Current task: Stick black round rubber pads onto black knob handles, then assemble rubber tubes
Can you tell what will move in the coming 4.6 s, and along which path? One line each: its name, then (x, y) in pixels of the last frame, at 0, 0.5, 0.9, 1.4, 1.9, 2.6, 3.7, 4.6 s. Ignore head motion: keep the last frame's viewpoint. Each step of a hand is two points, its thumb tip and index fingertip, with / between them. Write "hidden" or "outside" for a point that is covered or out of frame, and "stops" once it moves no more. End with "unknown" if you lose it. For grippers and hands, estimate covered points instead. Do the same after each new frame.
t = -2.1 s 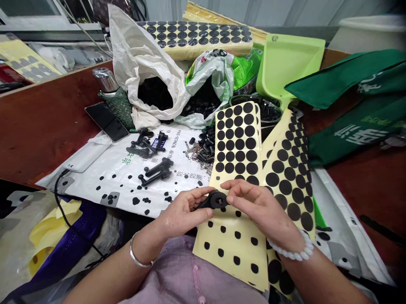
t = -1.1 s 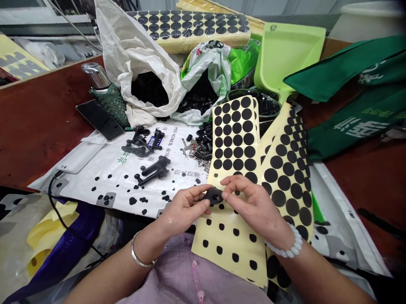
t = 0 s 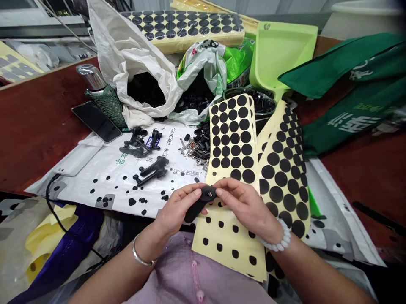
black knob handle: (199, 203) (207, 201) (205, 201) (205, 194) (198, 198) (199, 205) (200, 202) (203, 196)
black round rubber pad: (209, 193) (211, 199) (211, 199) (214, 202) (212, 200) (210, 202) (209, 201) (210, 195)
left hand: (204, 191)/(209, 187) (212, 208)/(213, 189) (209, 208)/(212, 188) (201, 201)/(204, 179) (201, 204)/(205, 185) (198, 214)/(208, 190) (202, 205)/(208, 190) (206, 197)/(212, 186)
right hand: (218, 189)/(213, 190) (224, 197)/(213, 193) (223, 199)/(216, 195) (229, 203)/(222, 205) (217, 194)/(219, 197) (217, 199)/(217, 201) (215, 196)/(214, 198) (216, 182)/(211, 185)

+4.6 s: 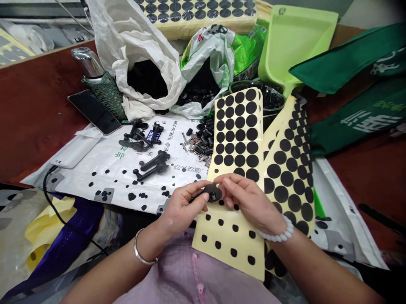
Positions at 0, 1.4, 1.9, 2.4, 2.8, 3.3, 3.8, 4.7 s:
black knob handle: (206, 193) (208, 197) (206, 203) (205, 207) (203, 206) (196, 201) (200, 201) (217, 200)
black round rubber pad: (213, 193) (212, 195) (209, 201) (211, 200) (208, 200) (201, 187) (207, 189) (212, 187)
left hand: (209, 195)/(214, 184) (214, 204)/(212, 185) (208, 199)/(212, 190) (207, 199)/(213, 188) (206, 200)/(214, 188) (199, 189)/(205, 182) (205, 203)/(207, 181) (212, 193)/(210, 178)
right hand: (220, 180)/(214, 183) (222, 193)/(222, 192) (222, 202)/(210, 194) (231, 196)/(224, 186) (221, 203)/(209, 190) (222, 216)/(211, 196) (225, 201)/(215, 184) (220, 198)/(218, 187)

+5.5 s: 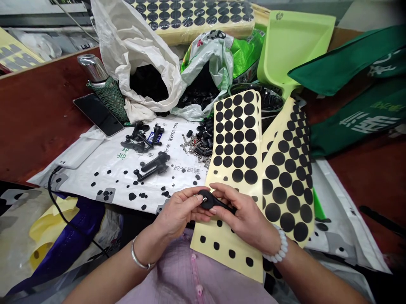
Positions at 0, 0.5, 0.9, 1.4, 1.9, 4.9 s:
black knob handle: (214, 203) (213, 204) (213, 204) (210, 206) (204, 213) hidden
black round rubber pad: (206, 199) (204, 200) (204, 201) (203, 205) (202, 212) hidden
left hand: (205, 195)/(210, 190) (203, 196)/(207, 194) (204, 197)/(208, 192) (204, 200)/(205, 199) (205, 195)/(204, 206) (167, 202)/(169, 189)
right hand: (214, 206)/(207, 185) (212, 210)/(203, 190) (209, 205)/(205, 197) (208, 200)/(207, 207) (208, 204)/(210, 215) (259, 171)/(255, 167)

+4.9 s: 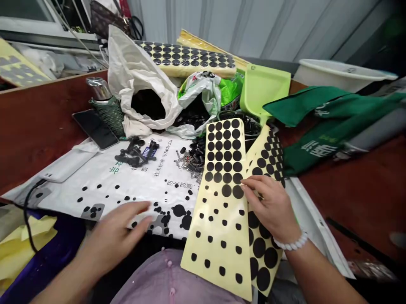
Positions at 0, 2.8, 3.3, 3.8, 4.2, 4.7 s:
black knob handle: hidden (166, 171) (190, 189) (198, 203) stops
black round rubber pad: (238, 192) hidden (219, 188) (209, 193) stops
left hand: (162, 216)/(164, 203) (165, 178)/(167, 164) (197, 186)/(194, 172) (207, 200)/(203, 181) (207, 204)/(203, 184) (209, 205)/(205, 184)

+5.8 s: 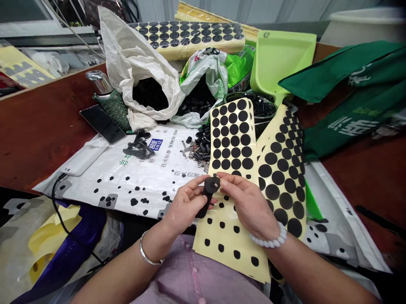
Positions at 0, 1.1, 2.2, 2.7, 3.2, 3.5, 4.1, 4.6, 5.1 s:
black knob handle: (206, 197) (202, 196) (187, 186) (159, 168) stops
black round rubber pad: (213, 184) (207, 184) (189, 183) (168, 165) stops
black knob handle: hidden hidden hidden hidden hidden hidden (138, 146) (144, 149) (182, 182)
black round rubber pad: hidden hidden hidden hidden hidden (236, 184) (227, 186) (217, 189) (192, 180)
left hand: (212, 196)/(210, 175) (203, 181)/(207, 177) (194, 182)/(188, 176) (229, 203)/(224, 178) (229, 201)/(222, 180) (229, 200)/(222, 179) (137, 152)/(143, 145) (147, 153)/(142, 149) (193, 186)/(189, 169)
right hand: (221, 179)/(221, 188) (214, 196)/(214, 178) (213, 187)/(203, 175) (236, 174)/(240, 179) (241, 170)/(240, 178) (243, 183)/(239, 189) unknown

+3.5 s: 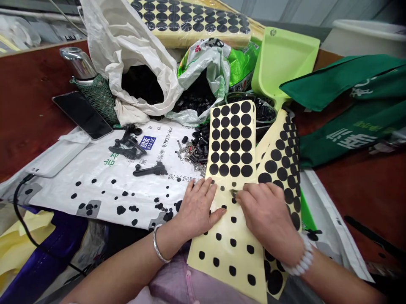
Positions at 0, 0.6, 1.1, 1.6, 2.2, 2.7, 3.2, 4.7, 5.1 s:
black knob handle: hidden (126, 145) (132, 149) (177, 191) (185, 199) (186, 199) (186, 200) (189, 204) (189, 207)
black round rubber pad: (235, 193) (227, 198) (218, 203) (192, 195) (193, 197) (194, 199) (193, 199) (193, 194) (193, 194)
left hand: (226, 209)/(218, 185) (124, 153)/(131, 144) (136, 155)/(131, 149) (190, 198)/(185, 176) (197, 207)/(192, 180) (195, 206)/(191, 180) (195, 210)/(193, 182) (197, 200)/(195, 183) (195, 199)/(193, 183)

